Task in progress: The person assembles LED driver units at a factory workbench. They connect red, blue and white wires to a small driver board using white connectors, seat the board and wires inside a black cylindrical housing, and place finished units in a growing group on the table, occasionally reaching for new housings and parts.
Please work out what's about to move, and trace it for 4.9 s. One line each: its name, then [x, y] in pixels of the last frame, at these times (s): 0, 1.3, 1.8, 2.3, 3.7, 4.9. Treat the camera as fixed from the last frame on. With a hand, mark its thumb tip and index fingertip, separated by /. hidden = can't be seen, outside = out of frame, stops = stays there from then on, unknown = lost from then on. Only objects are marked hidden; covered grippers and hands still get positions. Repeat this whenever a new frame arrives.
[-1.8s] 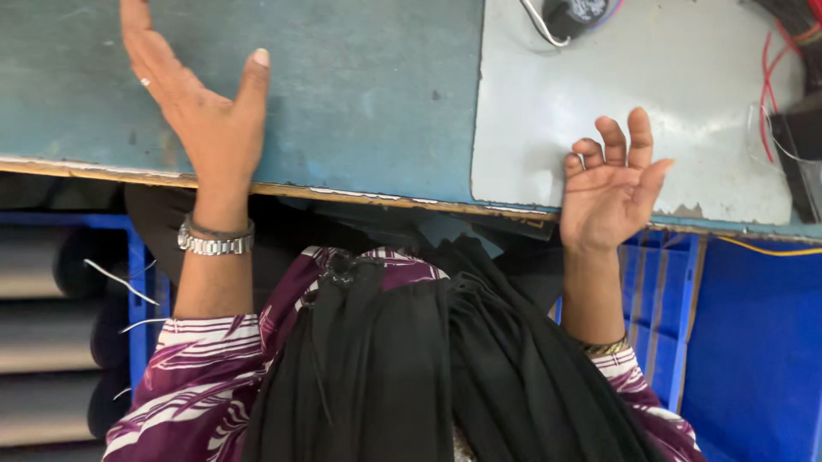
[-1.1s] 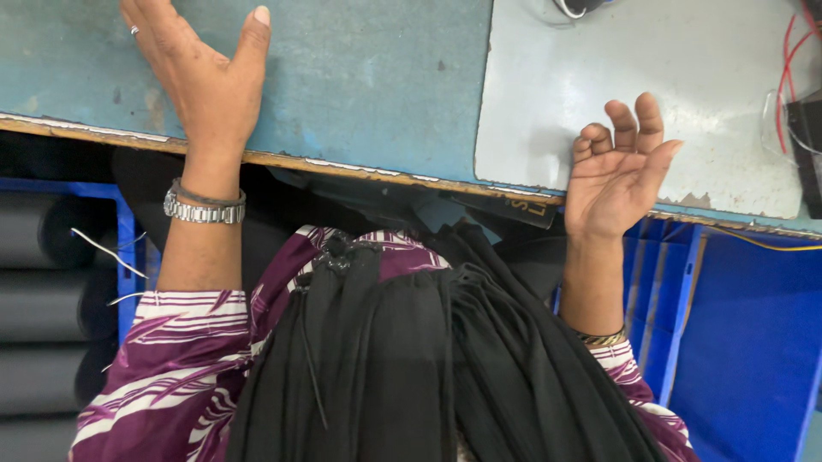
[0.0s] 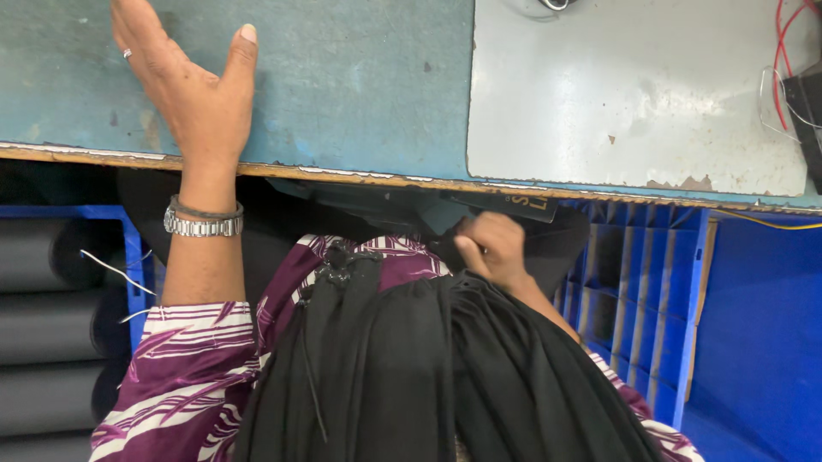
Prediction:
round black LED driver with wires and white connector: [556, 3] [556, 3] [556, 3] [556, 3] outside [489, 2]
black cylindrical housing: hidden hidden hidden outside [395, 38] [395, 38]
left hand: [245, 54]/outside outside outside outside [422, 16]/[412, 18] outside/[368, 9]
right hand: [464, 233]/[471, 235] [360, 87]/[341, 73] [376, 156]/[366, 154] [377, 113]/[361, 97] [456, 16]/outside [454, 36]/outside

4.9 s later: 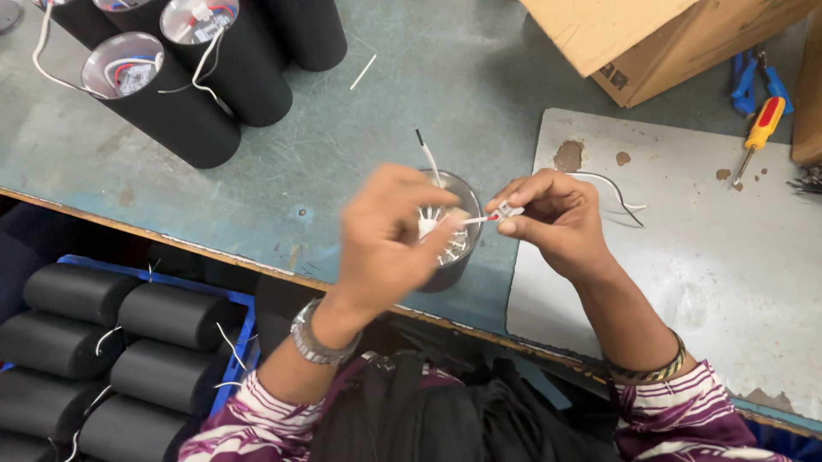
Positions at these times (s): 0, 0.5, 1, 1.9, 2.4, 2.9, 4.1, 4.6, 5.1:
round black LED driver with wires and white connector: [527, 212] [534, 208] [535, 208] [538, 206] [545, 208] [537, 203] hidden [586, 223] [556, 220]
black cylindrical housing: [439, 237] [439, 237] [439, 237] [439, 237] [439, 237] [439, 237] [439, 237] [420, 262] [422, 249]
left hand: [451, 210]/[434, 214] [511, 191]/[509, 187] [496, 208]/[488, 204] [491, 220]/[482, 212] [496, 189]/[481, 187] [504, 188]/[490, 183] unknown
right hand: [505, 226]/[516, 206] [537, 200]/[532, 192] [540, 206]/[536, 195] [514, 216]/[534, 183] [545, 186]/[539, 153] [580, 411]/[577, 402] [567, 403]/[568, 406] [565, 391]/[562, 392] [557, 377]/[551, 374]

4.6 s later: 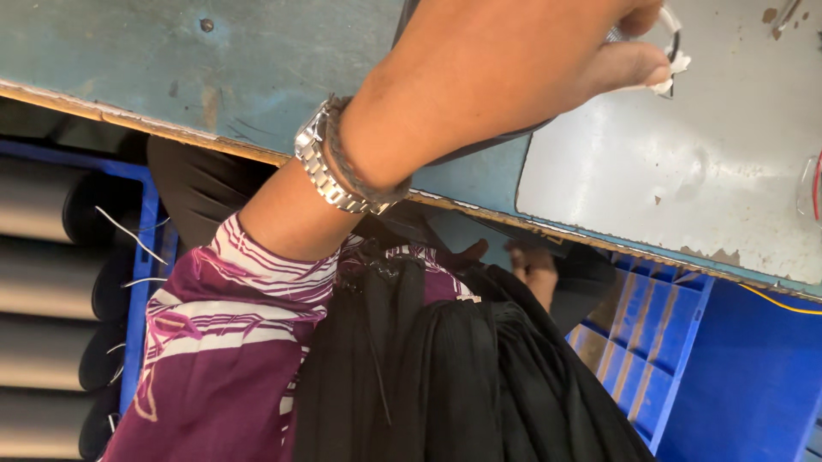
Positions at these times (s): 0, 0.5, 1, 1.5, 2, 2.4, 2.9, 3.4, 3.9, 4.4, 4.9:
round black LED driver with wires and white connector: [665, 71] [633, 65] [599, 58] stops
black cylindrical housing: [475, 128] [498, 108] [526, 82] [517, 87] [530, 98] [525, 102] [523, 100] [512, 111] stops
right hand: [516, 249]/[511, 250] [511, 238]/[504, 235] [574, 231]/[591, 222] [560, 231]/[577, 218] [525, 234]/[553, 212] [508, 221]/[535, 196] [525, 235]/[546, 214] [508, 211]/[540, 187] [516, 210]/[553, 188] [511, 209]/[543, 186] [514, 253]/[517, 233]

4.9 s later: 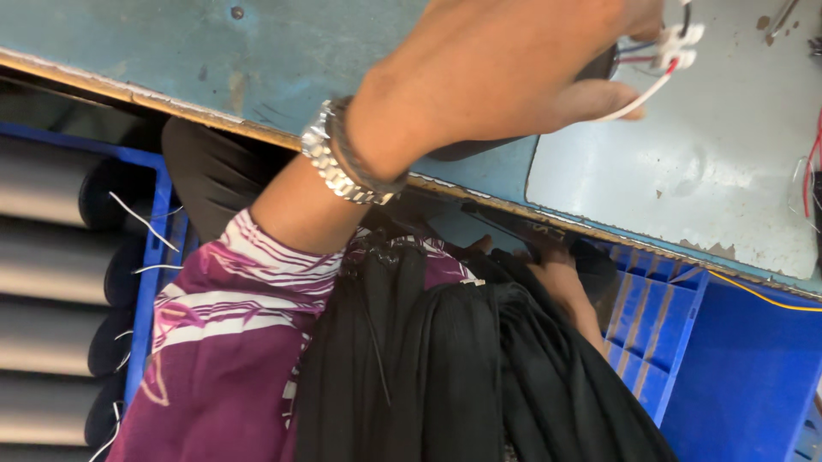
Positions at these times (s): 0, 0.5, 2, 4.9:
round black LED driver with wires and white connector: [638, 51] [638, 51] [556, 49] [547, 88]
black cylindrical housing: [533, 90] [525, 79] [501, 72] [542, 90]
left hand: [631, 105]/[659, 34] [584, 129]/[568, 70] outside [493, 65]/[484, 34]
right hand: [515, 251]/[518, 232] [642, 164]/[647, 154] [503, 111]/[545, 15] unknown

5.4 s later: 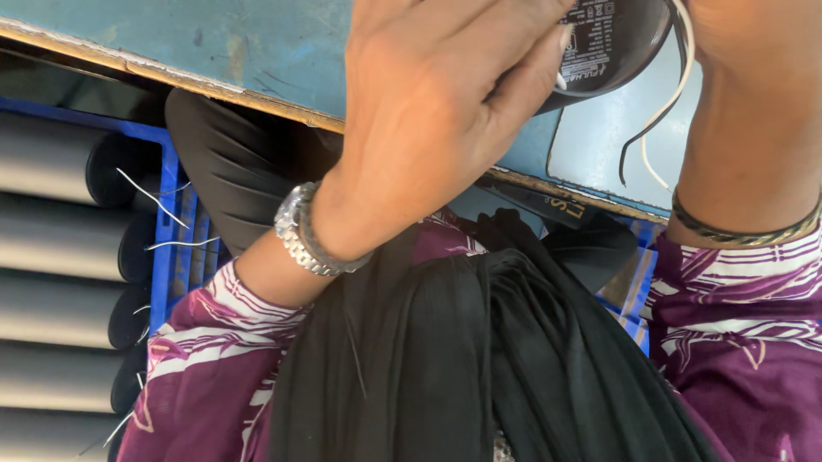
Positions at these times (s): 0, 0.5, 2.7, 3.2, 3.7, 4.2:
round black LED driver with wires and white connector: [584, 45] [576, 42] hidden [556, 46] [552, 58] [559, 50]
black cylindrical housing: [578, 49] [570, 38] [590, 91] [531, 75] [528, 75] [548, 61]
left hand: [542, 39]/outside [525, 112]/[528, 6] [454, 50]/[476, 52] [487, 93]/[457, 35] [482, 81]/[442, 43] [485, 110]/[436, 56]

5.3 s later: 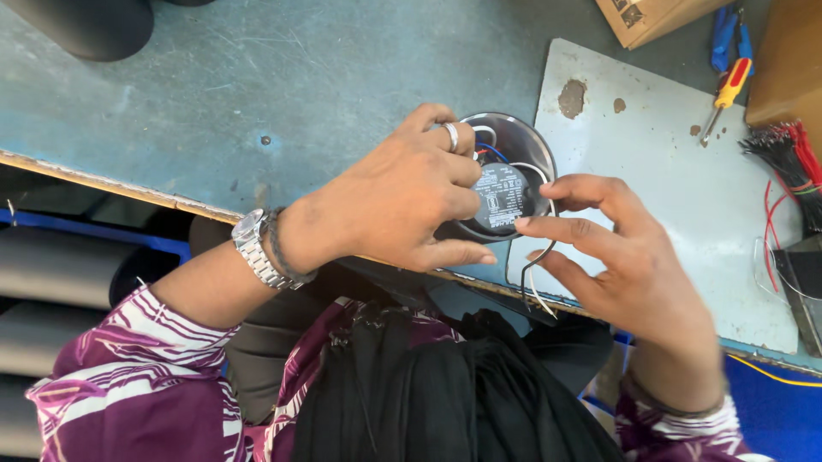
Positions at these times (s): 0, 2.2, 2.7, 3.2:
right hand: [534, 258]/[523, 224] [631, 199]/[597, 183] [658, 201]/[611, 191] [580, 220]/[557, 184]

